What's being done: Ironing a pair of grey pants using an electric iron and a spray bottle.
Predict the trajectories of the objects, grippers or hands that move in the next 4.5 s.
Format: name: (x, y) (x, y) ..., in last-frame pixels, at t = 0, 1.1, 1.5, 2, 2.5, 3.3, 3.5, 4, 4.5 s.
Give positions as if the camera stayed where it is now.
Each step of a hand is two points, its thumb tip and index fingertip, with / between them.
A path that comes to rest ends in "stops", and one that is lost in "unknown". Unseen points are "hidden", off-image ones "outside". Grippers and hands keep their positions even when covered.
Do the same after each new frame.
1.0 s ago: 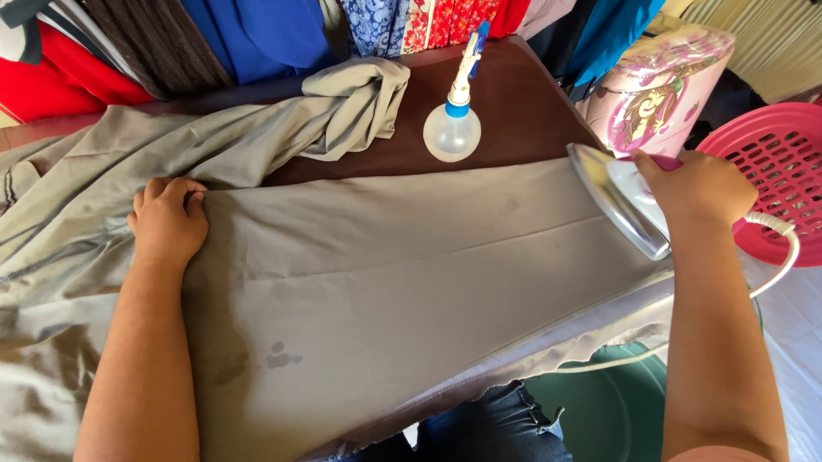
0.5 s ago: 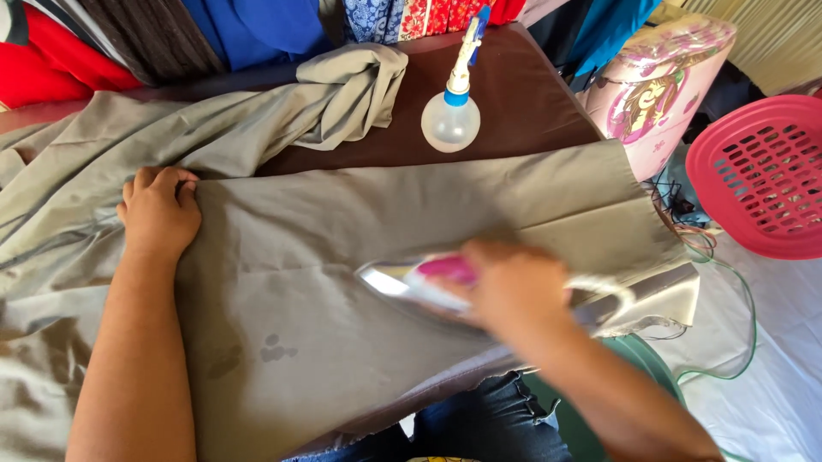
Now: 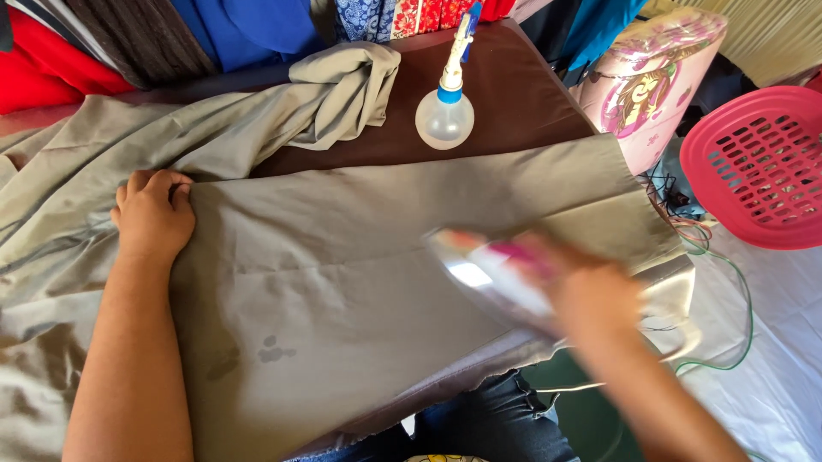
pink and white electric iron: (507, 282) (457, 312) (504, 270) (608, 222) (508, 265) (622, 227) (662, 228) (539, 260) (445, 236)
right hand: (506, 290)/(531, 239) (437, 321)/(474, 283) (512, 269)/(530, 242) (612, 185)/(658, 195) (509, 248)/(546, 237) (617, 200)/(659, 203) (674, 195)/(716, 215) (541, 247)/(577, 236) (451, 226)/(470, 209)

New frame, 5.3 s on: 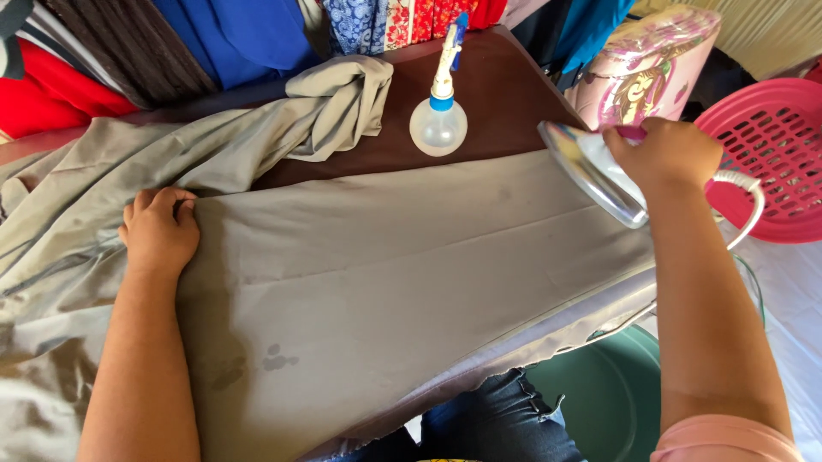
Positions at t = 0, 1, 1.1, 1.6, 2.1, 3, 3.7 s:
pink and white electric iron: (604, 172) (520, 186) (511, 192) (461, 207) (424, 201) (381, 198) (351, 304)
right hand: (612, 134)/(653, 150) (525, 139)/(548, 152) (508, 150)/(535, 159) (450, 171)/(480, 173) (406, 161)/(435, 162) (364, 162)/(397, 160) (335, 309)/(356, 265)

